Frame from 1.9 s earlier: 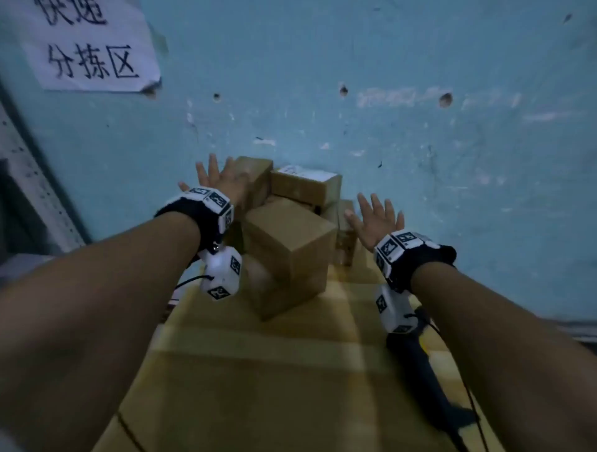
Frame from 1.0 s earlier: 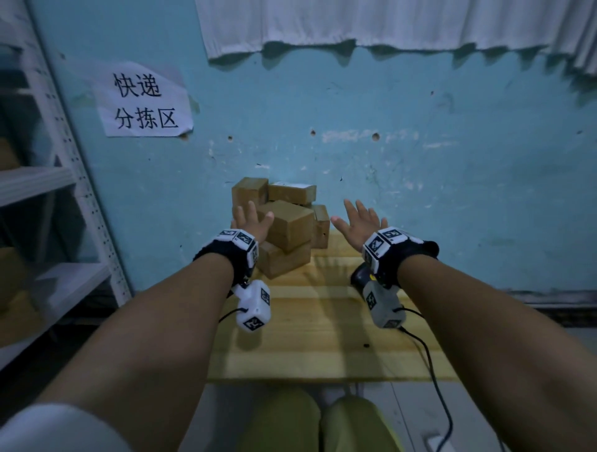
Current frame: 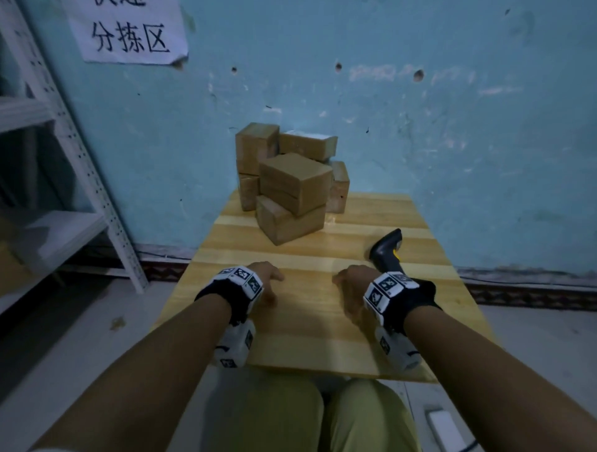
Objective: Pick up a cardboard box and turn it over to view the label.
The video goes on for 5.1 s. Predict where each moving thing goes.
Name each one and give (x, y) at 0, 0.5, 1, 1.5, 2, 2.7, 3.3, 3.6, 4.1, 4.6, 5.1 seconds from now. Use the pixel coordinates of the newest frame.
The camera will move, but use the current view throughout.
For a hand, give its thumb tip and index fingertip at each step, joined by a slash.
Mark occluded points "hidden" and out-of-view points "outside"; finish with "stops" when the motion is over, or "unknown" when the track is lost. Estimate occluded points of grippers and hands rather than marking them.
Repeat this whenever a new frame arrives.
cardboard box with white label: (296, 184) (296, 184) (296, 184) (296, 184) (296, 180) (298, 186) (304, 224) (309, 223) (309, 233) (310, 234) (307, 220)
left hand: (276, 299)/(279, 273) (276, 299)/(282, 277) (287, 288)/(284, 276) (299, 217)/(299, 172) (304, 216)/(325, 175) (287, 235)/(303, 190) (294, 237)/(270, 202) (285, 238)/(276, 222) (290, 248)/(282, 249) (290, 251)/(294, 255) (305, 232)/(297, 235)
right hand: (349, 307)/(338, 282) (347, 312)/(334, 280) (348, 316)/(335, 280) (349, 301)/(338, 280) (348, 315)/(330, 269) (338, 251)/(350, 260) (324, 216)/(327, 220) (319, 224)/(339, 202) (318, 236)/(334, 212) (316, 245)/(336, 215) (324, 237)/(324, 229)

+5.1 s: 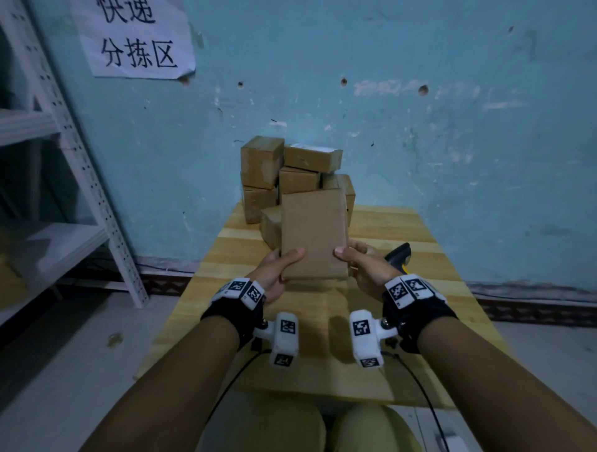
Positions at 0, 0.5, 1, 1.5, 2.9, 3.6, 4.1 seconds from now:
cardboard box with white label: (314, 234) (319, 241) (331, 239) (334, 241) (320, 253) (319, 246) (309, 241)
left hand: (313, 246)/(304, 249) (311, 265)/(304, 250) (324, 248)/(309, 245) (303, 246)/(300, 245) (304, 248)/(300, 249) (321, 256)/(285, 233) (288, 239)/(307, 244)
right hand: (332, 251)/(332, 243) (334, 265)/(336, 243) (348, 253)/(347, 237) (360, 241)/(340, 255) (328, 234)/(340, 253) (311, 271)/(347, 239) (327, 244)/(337, 236)

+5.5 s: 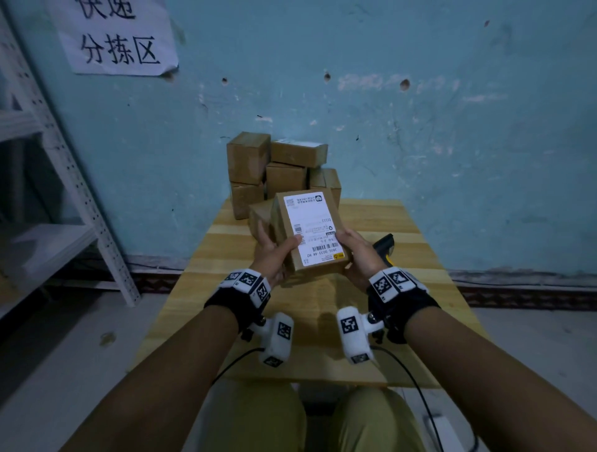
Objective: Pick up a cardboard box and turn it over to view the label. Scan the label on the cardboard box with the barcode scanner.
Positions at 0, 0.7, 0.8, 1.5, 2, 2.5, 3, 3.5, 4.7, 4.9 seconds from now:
cardboard box with white label: (310, 232) (308, 236) (307, 244) (319, 250) (313, 251) (305, 245) (308, 242) (306, 239) (295, 236) (295, 235)
black barcode scanner: (383, 248) (383, 248) (383, 248) (383, 248) (383, 248) (382, 256) (379, 256) (381, 240) (350, 247) (350, 240)
left hand: (300, 241)/(262, 224) (306, 250)/(249, 191) (308, 258)/(261, 185) (304, 282)/(283, 215) (310, 276)/(280, 227) (311, 266)/(273, 227) (319, 260)/(276, 230) (312, 255)/(269, 240) (307, 252)/(267, 244) (308, 252)/(267, 244)
right hand: (334, 234)/(328, 226) (327, 238)/(334, 236) (326, 238)/(344, 226) (315, 239)/(309, 198) (330, 216)/(330, 204) (362, 274)/(391, 258) (376, 284)/(390, 268) (371, 250)/(373, 249) (339, 261)/(342, 261) (339, 255)/(346, 260)

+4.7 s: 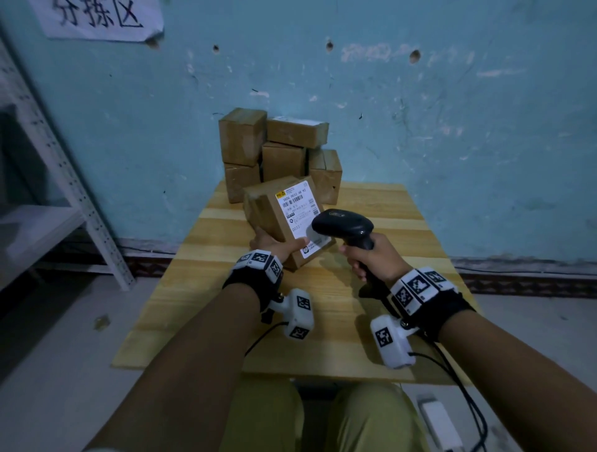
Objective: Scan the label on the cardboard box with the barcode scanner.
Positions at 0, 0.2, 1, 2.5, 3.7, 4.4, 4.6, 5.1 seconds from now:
cardboard box with white label: (293, 222) (293, 221) (293, 222) (295, 222) (295, 221) (296, 222) (296, 221) (339, 225)
black barcode scanner: (353, 237) (353, 229) (356, 223) (377, 230) (379, 230) (374, 227) (374, 227) (396, 214)
left hand: (305, 240)/(262, 230) (307, 240)/(262, 230) (305, 239)/(257, 230) (303, 239)/(256, 228) (306, 240)/(259, 229) (304, 239)/(260, 230) (305, 239)/(259, 230) (339, 236)/(316, 229)
right hand: (339, 250)/(343, 250) (340, 244)/(347, 249) (340, 238)/(343, 242) (359, 244)/(369, 251) (359, 247)/(371, 255) (356, 243)/(366, 251) (356, 242)/(366, 250) (371, 224)/(373, 217)

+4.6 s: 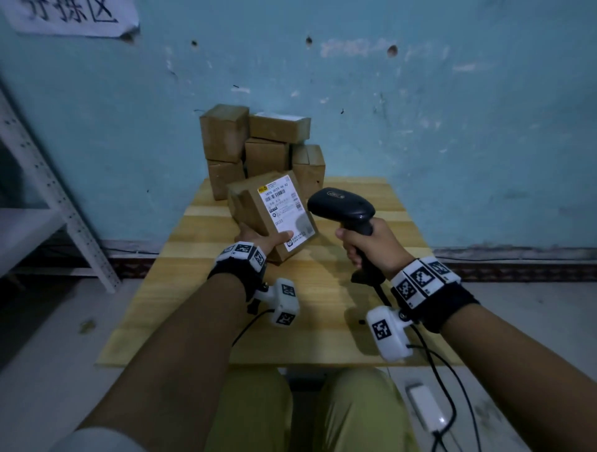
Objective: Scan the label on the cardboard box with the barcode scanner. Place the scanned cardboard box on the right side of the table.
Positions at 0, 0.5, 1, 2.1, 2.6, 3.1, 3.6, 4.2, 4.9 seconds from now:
cardboard box with white label: (279, 215) (320, 218) (385, 205) (400, 202) stops
cardboard box with white label: (241, 195) (241, 195) (241, 195) (241, 195) (241, 195) (241, 195) (273, 184) (266, 178) (265, 196)
black barcode scanner: (351, 217) (372, 205) (436, 187) (435, 182) (367, 201) (340, 226) stops
left hand: (288, 232)/(243, 225) (321, 229)/(299, 223) (386, 203)/(369, 215) (392, 188)/(373, 209) (318, 204)/(321, 210) (258, 196)/(253, 191) (266, 210)/(244, 180) (266, 204)/(245, 184) (255, 200)/(233, 201)
right hand: (336, 233)/(346, 240) (351, 215)/(352, 209) (414, 199)/(414, 188) (420, 190)/(421, 187) (353, 210)/(357, 212) (330, 232)/(336, 235) stops

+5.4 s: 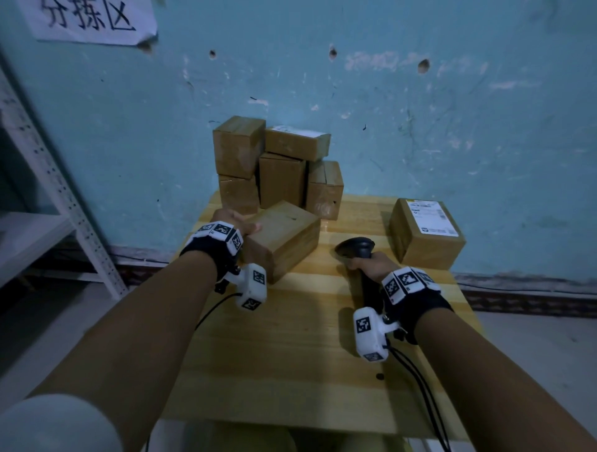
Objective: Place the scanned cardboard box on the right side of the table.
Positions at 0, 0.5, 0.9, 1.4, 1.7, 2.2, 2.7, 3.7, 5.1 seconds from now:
cardboard box with white label: (280, 240) (282, 242) (282, 242) (284, 242) (290, 241) (293, 237) (290, 245) (295, 246) (298, 247)
black barcode scanner: (361, 257) (361, 258) (360, 259) (360, 258) (363, 259) (363, 259) (364, 260) (366, 261) (347, 234)
left hand: (259, 228)/(243, 226) (261, 223)/(239, 232) (258, 225)/(243, 240) (283, 230)/(267, 201) (296, 257)/(284, 216) (305, 243)/(286, 195) (294, 238)/(286, 220) (313, 233)/(294, 210) (303, 237)/(292, 250)
right hand: (348, 266)/(356, 267) (349, 266)/(358, 268) (348, 266)/(359, 269) (348, 267)/(355, 271) (351, 267)/(358, 272) (350, 268)/(359, 271) (352, 269)/(362, 270) (352, 270)/(362, 272) (329, 237)/(329, 238)

